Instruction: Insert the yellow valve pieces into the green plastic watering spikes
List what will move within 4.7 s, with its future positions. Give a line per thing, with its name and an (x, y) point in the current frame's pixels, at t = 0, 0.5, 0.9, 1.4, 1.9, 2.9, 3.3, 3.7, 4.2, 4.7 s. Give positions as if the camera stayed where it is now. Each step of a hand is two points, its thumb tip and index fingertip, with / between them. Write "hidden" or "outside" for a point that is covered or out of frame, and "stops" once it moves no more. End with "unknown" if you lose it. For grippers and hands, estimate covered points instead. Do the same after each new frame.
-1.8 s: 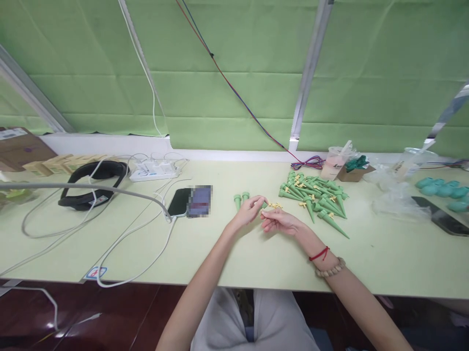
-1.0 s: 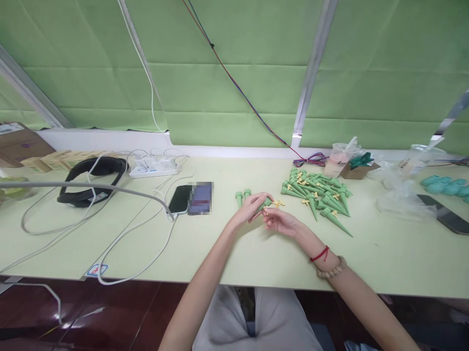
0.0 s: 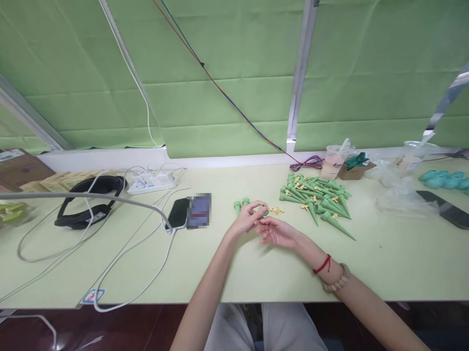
small yellow valve piece: (262, 221) (260, 215) (260, 218) (261, 212) (263, 216) (265, 218) (264, 220) (263, 218) stops
left hand: (267, 207)/(268, 211) (259, 198)/(268, 202) (264, 203)/(268, 211) (261, 200)/(262, 202) (267, 206)/(268, 207) (266, 203)/(269, 209) (270, 207)/(271, 212) (266, 204)/(266, 207) (266, 205)/(267, 208) (267, 206)/(267, 213)
right hand: (260, 221)/(254, 223) (261, 211)/(255, 223) (259, 220)/(258, 224) (263, 209)/(262, 213) (262, 216)/(261, 218) (261, 215)/(263, 220) (263, 220)/(265, 221) (263, 215)/(260, 214) (263, 217)/(261, 217) (261, 220)/(267, 221)

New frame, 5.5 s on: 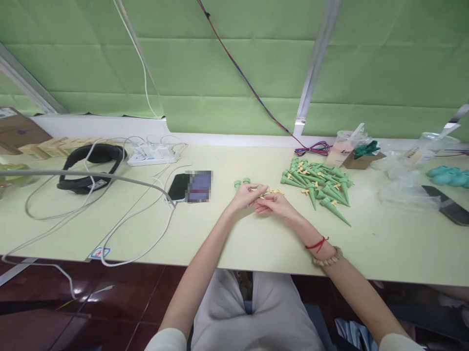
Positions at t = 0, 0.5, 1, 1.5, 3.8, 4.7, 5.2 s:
green plastic watering spike: (254, 193) (252, 192) (257, 193) (257, 193) (254, 192) (236, 187) (227, 184)
left hand: (268, 188)/(265, 197) (266, 184)/(267, 191) (271, 194)/(269, 196) (268, 188)/(269, 192) (265, 189)/(256, 199) unknown
right hand: (256, 200)/(254, 204) (261, 196)/(257, 205) (258, 205)/(258, 206) (263, 198)/(258, 202) (257, 202)/(259, 205) (258, 199)/(257, 206) (268, 195)/(265, 194)

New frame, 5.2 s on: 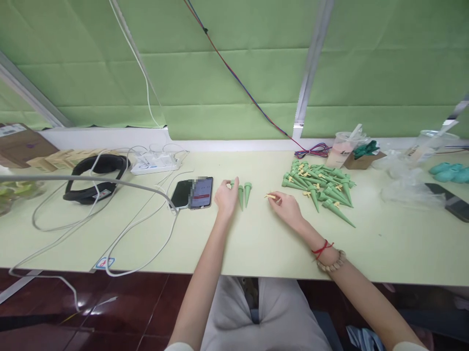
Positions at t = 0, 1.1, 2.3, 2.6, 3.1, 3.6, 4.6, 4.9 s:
green plastic watering spike: (229, 189) (229, 187) (224, 205) stops
left hand: (237, 178)/(231, 183) (234, 180)/(234, 181) (264, 198)/(265, 205) (267, 201)/(266, 209) (279, 232)/(274, 218) (280, 242)/(267, 228) (276, 233)/(267, 224) (276, 233)/(268, 224)
right hand: (270, 198)/(268, 197) (268, 202)/(264, 201) (259, 203)/(260, 210) (261, 207)/(259, 211) (273, 219)/(268, 219) (285, 228)/(297, 217) (305, 220)/(307, 213) (325, 219)/(337, 206)

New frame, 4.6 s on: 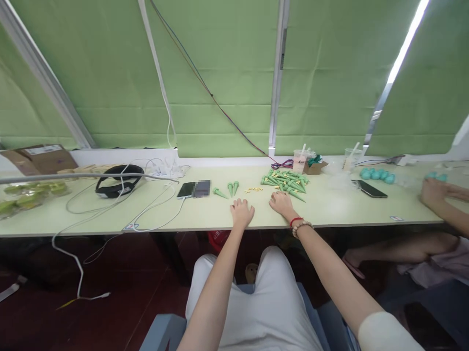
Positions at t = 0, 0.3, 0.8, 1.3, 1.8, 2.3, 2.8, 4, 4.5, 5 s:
green plastic watering spike: (295, 195) (292, 194) (287, 194) (282, 193) (282, 193) (279, 197) (278, 189) (244, 187) (242, 191) hidden
left hand: (252, 205)/(247, 202) (252, 205)/(247, 202) (252, 205)/(247, 202) (252, 204)/(247, 201) (251, 204)/(247, 202) (252, 205)/(247, 203) (252, 204)/(247, 202) (242, 173)/(242, 175) (242, 175)/(244, 185) unknown
right hand: (272, 198)/(274, 195) (284, 197)/(291, 188) (283, 197)/(288, 189) (281, 197)/(288, 189) (281, 197)/(285, 189) (279, 195)/(281, 194) (277, 190)/(277, 184) (243, 173)/(247, 183) (245, 178)/(246, 188) (244, 177)/(244, 188)

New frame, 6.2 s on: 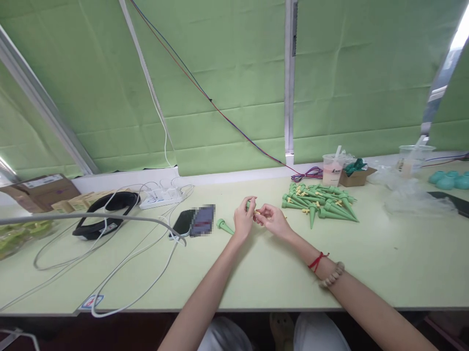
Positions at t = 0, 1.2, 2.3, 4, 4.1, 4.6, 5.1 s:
right hand: (254, 214)/(260, 218) (255, 210)/(256, 214) (255, 213)/(258, 213) (263, 214)/(264, 211) (266, 215)/(268, 211) (254, 214)/(257, 216) (255, 212)/(257, 214)

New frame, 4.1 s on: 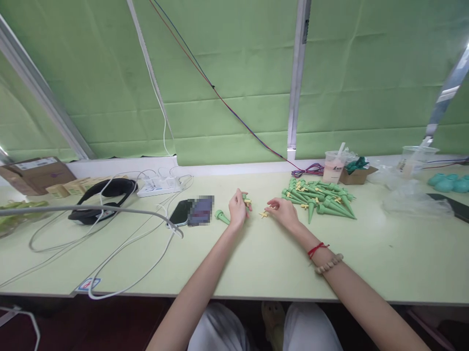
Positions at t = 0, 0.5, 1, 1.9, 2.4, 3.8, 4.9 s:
green plastic watering spike: (243, 200) (252, 203) (253, 204) (254, 208) (250, 205) stops
small yellow valve piece: (248, 202) (255, 205) (255, 205) (257, 211) (255, 205) (257, 210) (256, 210)
left hand: (240, 189)/(249, 194) (249, 191)/(256, 200) (251, 191)/(257, 203) (257, 199)/(260, 210) (253, 190)/(260, 196) (259, 191)/(266, 200) (260, 192)/(265, 197)
right hand: (265, 208)/(267, 205) (253, 207)/(256, 209) (254, 205)/(256, 207) (256, 216)/(262, 215) (256, 202)/(252, 215) (257, 205)/(255, 215) (255, 207)/(258, 212)

